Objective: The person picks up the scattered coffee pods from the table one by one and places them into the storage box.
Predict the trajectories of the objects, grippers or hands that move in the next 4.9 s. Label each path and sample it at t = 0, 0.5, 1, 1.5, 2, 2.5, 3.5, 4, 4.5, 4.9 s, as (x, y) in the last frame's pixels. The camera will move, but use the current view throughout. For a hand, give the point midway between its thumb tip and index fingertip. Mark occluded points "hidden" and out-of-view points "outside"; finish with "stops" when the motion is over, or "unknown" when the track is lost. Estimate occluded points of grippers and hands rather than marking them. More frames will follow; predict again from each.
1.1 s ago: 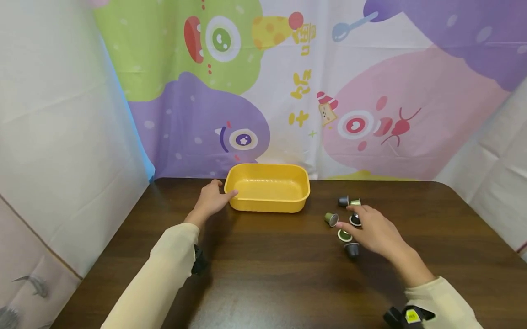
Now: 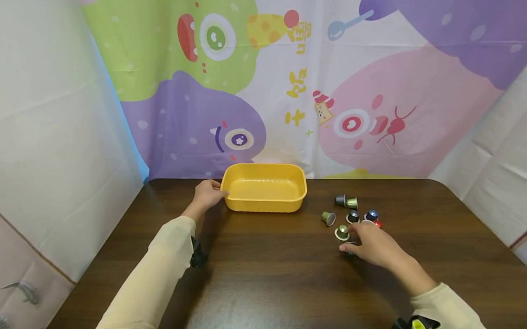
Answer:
yellow plastic storage box: (264, 188) (264, 188) (264, 190) (265, 193) (265, 200) (267, 207) (267, 220) stops
left hand: (224, 189) (225, 191) (223, 192) (223, 195) (222, 204) (223, 213) (219, 222) (218, 218) (220, 206) (221, 206)
right hand: (337, 238) (338, 240) (339, 242) (339, 244) (339, 246) stops

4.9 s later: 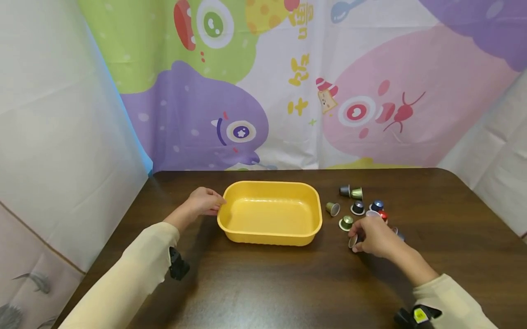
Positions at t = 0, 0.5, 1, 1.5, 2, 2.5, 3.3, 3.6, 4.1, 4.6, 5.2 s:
dark gray coffee pod: (356, 240) (356, 240) (356, 241) (356, 241) (356, 240) (357, 239) (357, 237) (357, 234) (356, 228) (350, 221) (345, 214)
right hand: (345, 241) (344, 242) (344, 242) (344, 242) (343, 242) (344, 242) (345, 239) (345, 236) (344, 230) (338, 221) (332, 213)

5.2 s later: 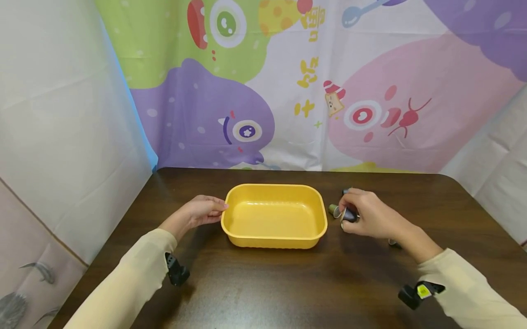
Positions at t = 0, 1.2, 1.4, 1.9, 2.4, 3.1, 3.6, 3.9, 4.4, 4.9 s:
dark gray coffee pod: (349, 216) (339, 209) (336, 208) (329, 205) (322, 203) (312, 198) (307, 196) (304, 195) (299, 190) (294, 190)
right hand: (337, 214) (328, 207) (325, 207) (317, 205) (310, 204) (302, 199) (298, 198) (295, 197) (292, 192) (289, 190)

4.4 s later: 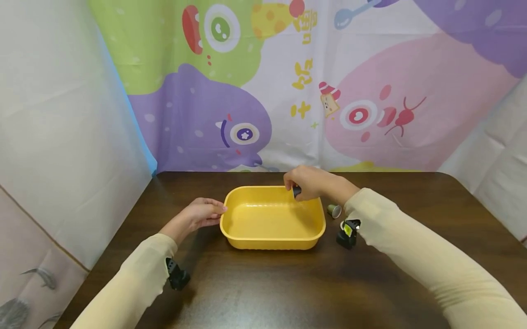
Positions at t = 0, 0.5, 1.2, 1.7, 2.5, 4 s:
dark gray coffee pod: (296, 191) (292, 191) (288, 193) (279, 207) stops
right hand: (289, 193) (286, 191) (283, 193) (285, 195) (283, 203) (325, 213)

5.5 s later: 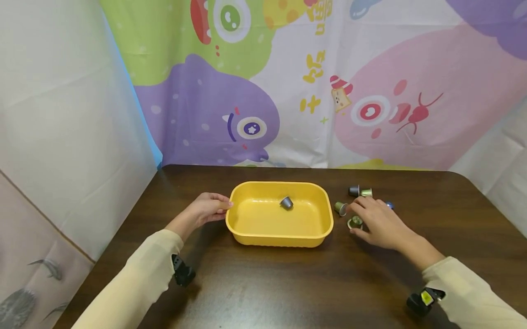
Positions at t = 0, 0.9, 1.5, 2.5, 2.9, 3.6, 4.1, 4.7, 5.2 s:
metallic green coffee pod: (356, 222) (355, 223) (356, 224) (353, 224) (352, 221) (351, 217) (353, 213) (356, 206) (354, 205)
right hand: (341, 220) (344, 223) (344, 222) (342, 221) (342, 220) (341, 217) (342, 214) (344, 206) (343, 205)

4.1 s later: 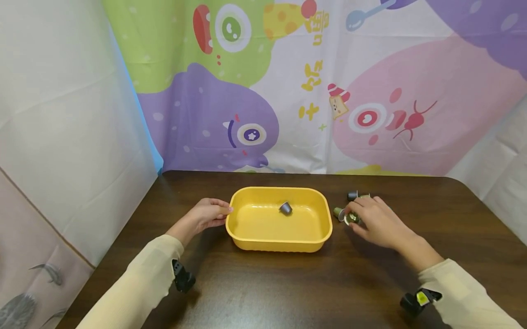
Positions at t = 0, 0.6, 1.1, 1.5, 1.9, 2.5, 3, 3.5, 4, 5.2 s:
metallic green coffee pod: (352, 218) (354, 210) (352, 209) (347, 207) (343, 205) (337, 203) (333, 205) (327, 204) (320, 203) (307, 196)
right hand: (341, 218) (342, 210) (341, 210) (337, 207) (334, 205) (328, 203) (323, 206) (318, 204) (311, 204) (300, 201)

